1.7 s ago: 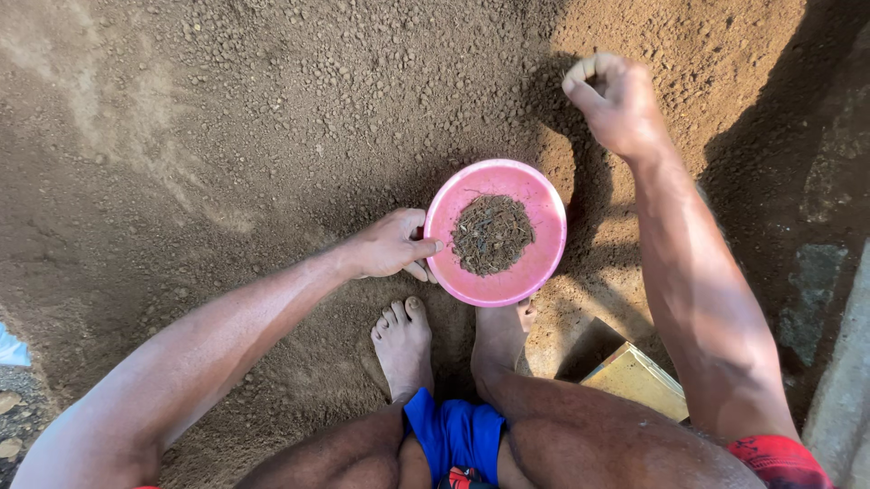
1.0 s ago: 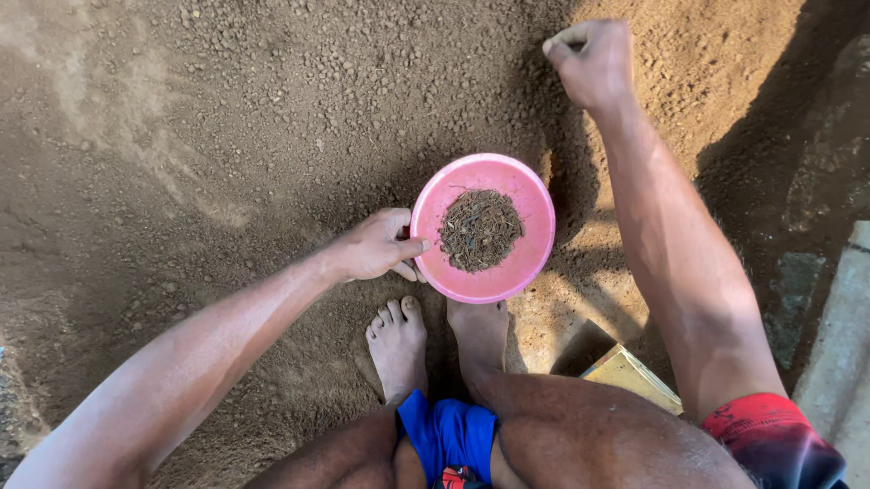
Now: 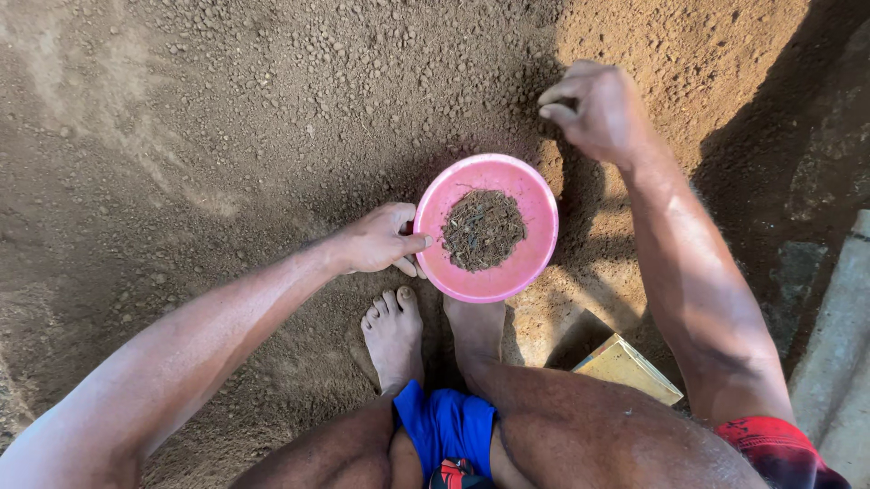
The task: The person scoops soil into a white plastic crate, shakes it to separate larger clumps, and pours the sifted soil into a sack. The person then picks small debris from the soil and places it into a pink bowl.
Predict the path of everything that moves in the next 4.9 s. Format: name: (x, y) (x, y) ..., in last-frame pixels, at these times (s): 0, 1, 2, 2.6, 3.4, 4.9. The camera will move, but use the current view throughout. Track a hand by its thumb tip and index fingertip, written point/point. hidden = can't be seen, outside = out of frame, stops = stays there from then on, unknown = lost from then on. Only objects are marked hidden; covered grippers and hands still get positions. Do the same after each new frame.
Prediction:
pink plastic bowl: (485, 228) (470, 228) (460, 240) (463, 245) (459, 240) (440, 250)
left hand: (431, 239)/(438, 236) (418, 243)/(426, 238) (410, 254)/(416, 249) (409, 256)/(418, 247) (407, 254)/(411, 246) (392, 264)/(399, 255)
right hand: (547, 112)/(548, 107) (514, 88)/(511, 89) (527, 130)/(537, 133) (537, 146)/(523, 137) (532, 84)/(528, 91) (503, 167)/(506, 164)

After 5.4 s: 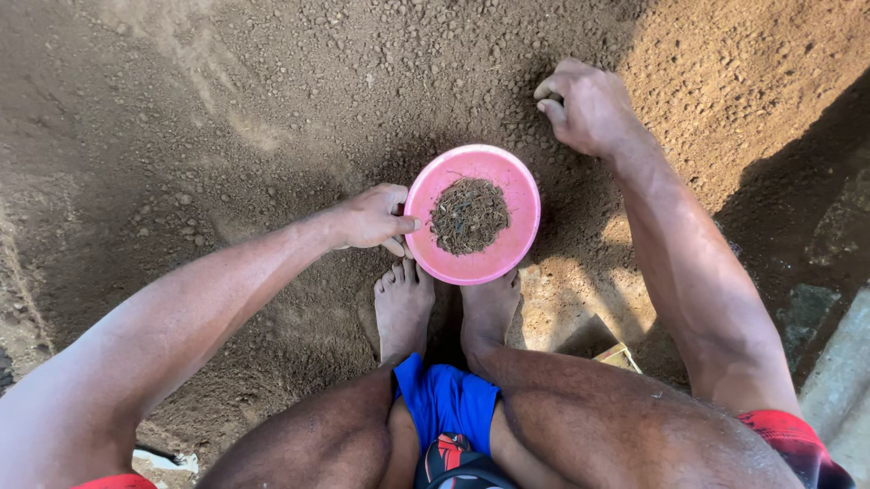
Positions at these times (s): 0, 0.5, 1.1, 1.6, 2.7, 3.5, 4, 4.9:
right hand: (540, 101)/(542, 105) (517, 96)/(518, 97) (518, 122)/(518, 125) (542, 129)/(517, 128) (528, 102)/(525, 104) (519, 156)/(511, 154) (545, 70)/(542, 67) (537, 98)/(534, 99)

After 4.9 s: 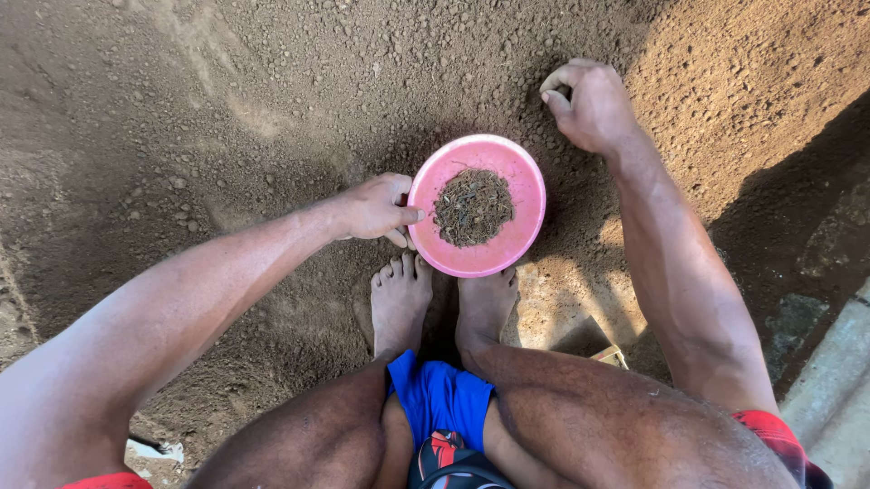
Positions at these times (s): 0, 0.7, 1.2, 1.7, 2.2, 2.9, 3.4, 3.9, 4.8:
pink plastic bowl: (476, 205) (469, 198) (467, 201) (471, 202) (467, 201) (477, 198) (489, 163) (494, 137) (498, 130)
left hand: (424, 212)/(429, 208) (416, 208)/(425, 200) (415, 212)/(421, 205) (417, 211)/(424, 204) (415, 211)/(422, 204) (424, 208)/(432, 202) (431, 178)/(435, 175) (437, 155)/(442, 154) (440, 150)/(446, 149)
right hand: (548, 96)/(545, 97) (512, 121)/(502, 117) (521, 63)/(521, 72) (520, 106)/(515, 109) (512, 124)/(506, 128) (548, 47)/(546, 48) outside unknown

